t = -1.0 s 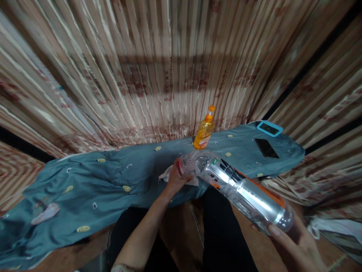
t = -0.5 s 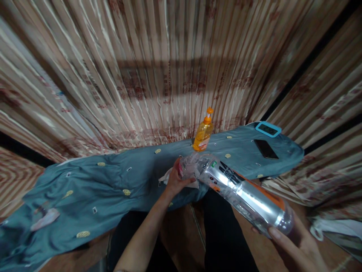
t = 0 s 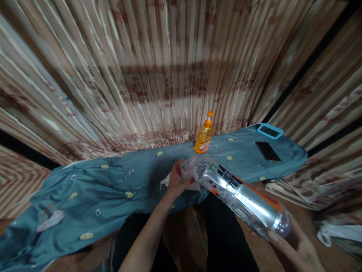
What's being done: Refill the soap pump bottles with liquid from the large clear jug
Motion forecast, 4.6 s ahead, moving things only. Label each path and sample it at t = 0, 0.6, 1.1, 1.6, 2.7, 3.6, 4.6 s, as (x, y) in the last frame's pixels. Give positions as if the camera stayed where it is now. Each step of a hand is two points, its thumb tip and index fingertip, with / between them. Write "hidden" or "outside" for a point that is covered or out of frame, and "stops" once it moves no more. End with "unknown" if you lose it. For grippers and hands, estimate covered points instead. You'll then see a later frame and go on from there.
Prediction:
left hand: (196, 179)/(184, 162) (193, 174)/(185, 160) stops
right hand: (267, 222)/(268, 200) (266, 223)/(266, 201) (265, 224)/(267, 199) (267, 227)/(265, 202) (263, 231)/(263, 208) (260, 234)/(261, 208) (260, 235)/(264, 208)

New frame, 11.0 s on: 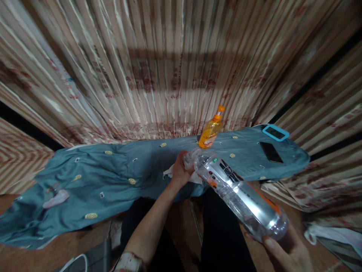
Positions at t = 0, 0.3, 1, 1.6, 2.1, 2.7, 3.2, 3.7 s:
right hand: (256, 226)/(264, 210) (259, 229)/(265, 211) (259, 227)/(267, 212) (260, 226)/(264, 207) (260, 221)/(262, 205) (258, 221)/(262, 200) (257, 220)/(259, 202) (257, 223)/(260, 205)

